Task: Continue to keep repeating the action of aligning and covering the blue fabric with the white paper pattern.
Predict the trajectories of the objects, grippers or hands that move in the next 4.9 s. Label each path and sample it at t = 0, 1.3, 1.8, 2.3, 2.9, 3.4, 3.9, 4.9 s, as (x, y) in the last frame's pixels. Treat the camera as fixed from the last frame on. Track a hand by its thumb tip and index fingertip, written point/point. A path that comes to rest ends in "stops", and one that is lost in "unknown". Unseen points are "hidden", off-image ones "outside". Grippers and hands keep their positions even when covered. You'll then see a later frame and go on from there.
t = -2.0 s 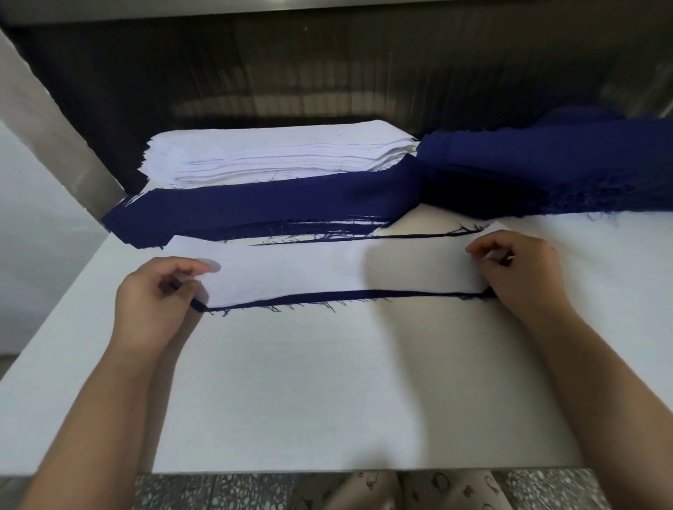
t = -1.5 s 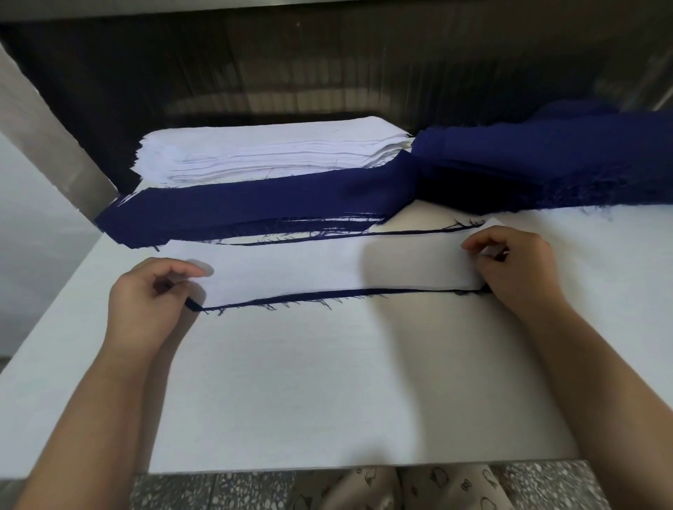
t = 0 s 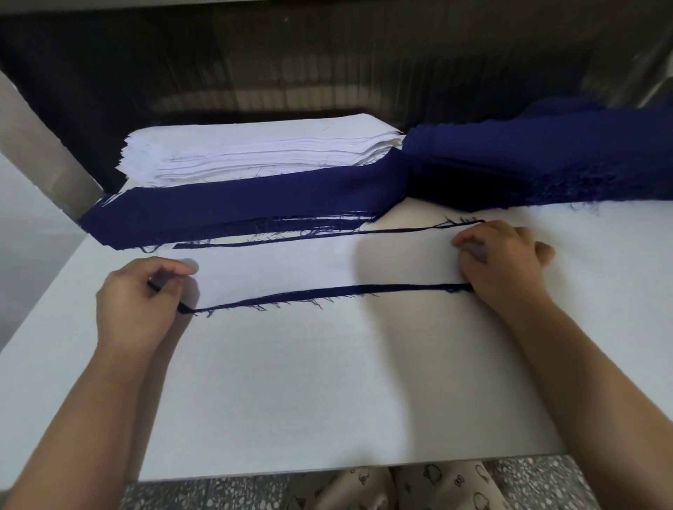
blue fabric collar piece: hidden (578, 125) (596, 125) (512, 146) (511, 150) (411, 176) (339, 255) (326, 265)
left hand: (168, 279)/(189, 270) (306, 205)/(321, 198) (305, 202)/(320, 196) (332, 167)/(338, 135) (346, 196)/(349, 193) (235, 207)/(247, 181) (184, 248)/(180, 225) (165, 273)/(173, 253)
right hand: (470, 249)/(454, 241) (470, 137)/(478, 137) (485, 132)/(486, 132) (384, 176)/(385, 174) (452, 210)/(431, 172) (495, 178)/(486, 164) (437, 257)/(416, 247) (513, 269)/(471, 235)

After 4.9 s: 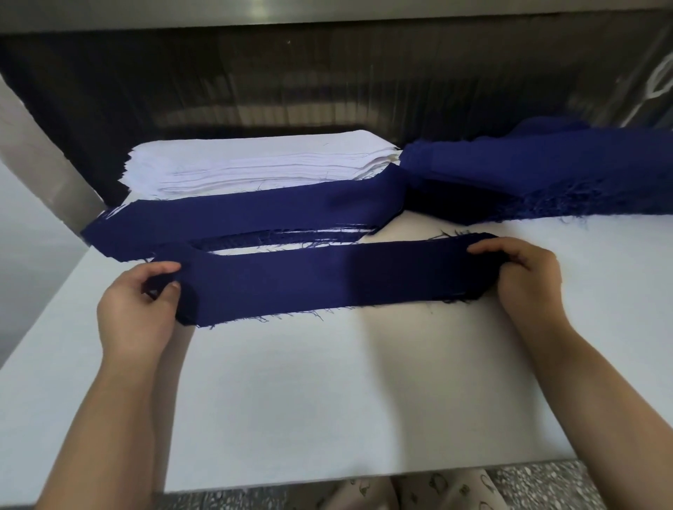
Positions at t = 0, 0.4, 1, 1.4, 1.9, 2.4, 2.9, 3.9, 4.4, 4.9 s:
blue fabric collar piece: (328, 277) (330, 276) (321, 277) (323, 277) (321, 276) (322, 277) (325, 278) (262, 216) (257, 212) (259, 204)
left hand: (170, 285)/(177, 265) (171, 288)/(175, 264) (160, 287)/(161, 265) (158, 285)/(160, 263) (165, 282)/(161, 268) (170, 284)/(142, 266) (193, 276)/(198, 269) (166, 217)/(132, 206) (209, 226)/(147, 216) (304, 203)/(270, 178)
right hand: (509, 280)/(468, 247) (489, 265)/(472, 238) (488, 271)/(465, 252) (488, 271)/(464, 253) (486, 270)/(463, 251) (472, 267)/(486, 237) (476, 270)/(453, 260) (398, 207)/(378, 200) (389, 207)/(379, 195) (446, 164)/(448, 143)

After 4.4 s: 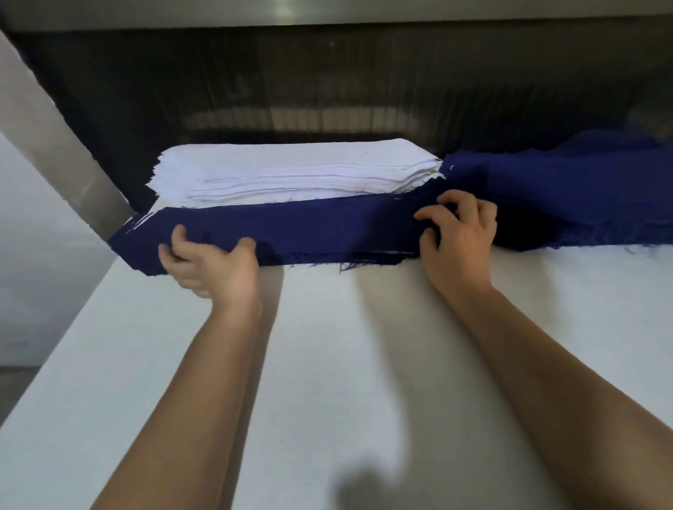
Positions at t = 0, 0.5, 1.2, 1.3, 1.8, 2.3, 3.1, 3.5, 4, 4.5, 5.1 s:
blue fabric collar piece: hidden (640, 173) (670, 167) (672, 164) (623, 172) (445, 203) (396, 300) (389, 301) (381, 312) stops
left hand: (240, 241)/(177, 229) (343, 220)/(306, 192) (469, 198)/(481, 171) (480, 195)/(488, 150) (401, 200)/(427, 175) (288, 228)/(295, 219) (258, 302)/(262, 282) (255, 294)/(252, 272) (253, 200)/(238, 185) (264, 168)/(236, 145) (259, 176)/(245, 164)
right hand: (435, 228)/(423, 214) (501, 184)/(504, 160) (522, 166)/(512, 163) (511, 162)/(501, 160) (511, 184)/(489, 166) (498, 194)/(477, 192) (421, 287)/(418, 249) (423, 270)/(414, 247) (385, 187)/(393, 157) (376, 178)/(383, 156) (386, 174)/(389, 147)

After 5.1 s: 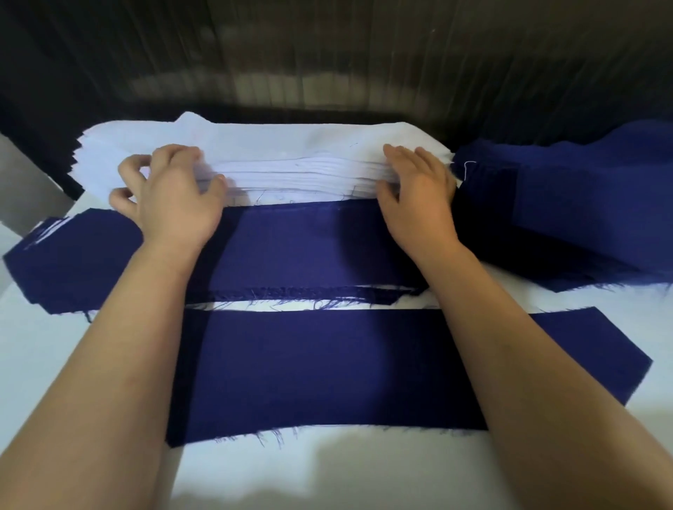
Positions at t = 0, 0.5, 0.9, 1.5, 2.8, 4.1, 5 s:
white paper collar pattern: (284, 142) (291, 148) (287, 142) (287, 144) (360, 372) (361, 363) (362, 357)
left hand: (214, 171)/(198, 153) (186, 154)/(184, 153) (192, 147)/(182, 150) (157, 150)/(158, 139) (128, 380)/(162, 351) (128, 346)/(150, 325) (145, 347)/(163, 329)
right hand: (383, 175)/(389, 137) (398, 163)/(391, 153) (397, 164)/(394, 154) (394, 155)/(399, 155) (555, 347)/(537, 361) (581, 338)/(540, 328) (595, 339)/(548, 321)

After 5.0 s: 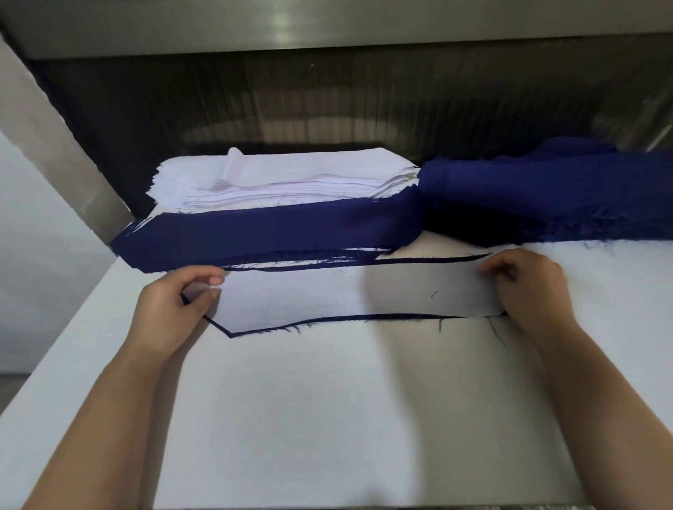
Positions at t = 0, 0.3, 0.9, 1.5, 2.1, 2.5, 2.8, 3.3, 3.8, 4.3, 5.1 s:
white paper collar pattern: (300, 165) (300, 165) (300, 165) (300, 165) (300, 165) (298, 166) (296, 166) (300, 185) (317, 237) (340, 278) (348, 284)
left hand: (208, 291)/(221, 276) (206, 288)/(220, 276) (204, 287)/(228, 276) (200, 280)/(216, 268) (249, 218)/(233, 209) (245, 211)/(225, 190) (229, 213)/(213, 189) (212, 215)/(211, 216) (203, 263)/(221, 247) (212, 282)/(220, 276) (229, 285)/(234, 270)
right hand: (511, 273)/(480, 265) (507, 272)/(482, 264) (503, 271)/(484, 266) (460, 261)/(454, 255) (358, 202)/(352, 191) (362, 195)/(352, 195) (377, 190)/(364, 188) (387, 160)/(378, 150) (436, 213)/(424, 202) (493, 240)/(474, 239) (530, 225)/(505, 265)

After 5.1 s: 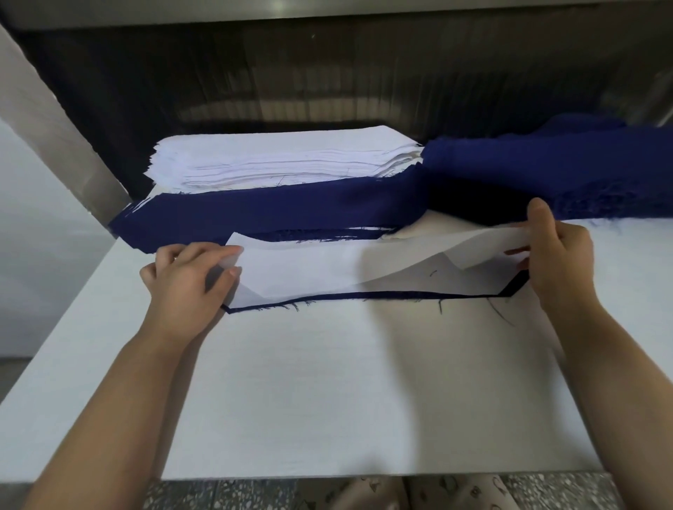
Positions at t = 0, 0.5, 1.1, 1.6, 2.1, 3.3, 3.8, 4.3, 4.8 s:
left hand: (232, 265)/(236, 250) (240, 263)/(239, 249) (240, 261)/(244, 250) (199, 258)/(218, 241) (203, 255)/(206, 241) (207, 267)/(217, 248) (206, 269)/(219, 249) (208, 267)/(225, 258) (291, 214)/(305, 203)
right hand: (538, 201)/(511, 243) (515, 226)/(504, 228) (508, 227)/(499, 226) (505, 239)/(498, 223) (499, 247)/(487, 236) (504, 253)/(489, 236) (499, 254)/(487, 236) (488, 252)/(476, 240) (470, 169)/(472, 149)

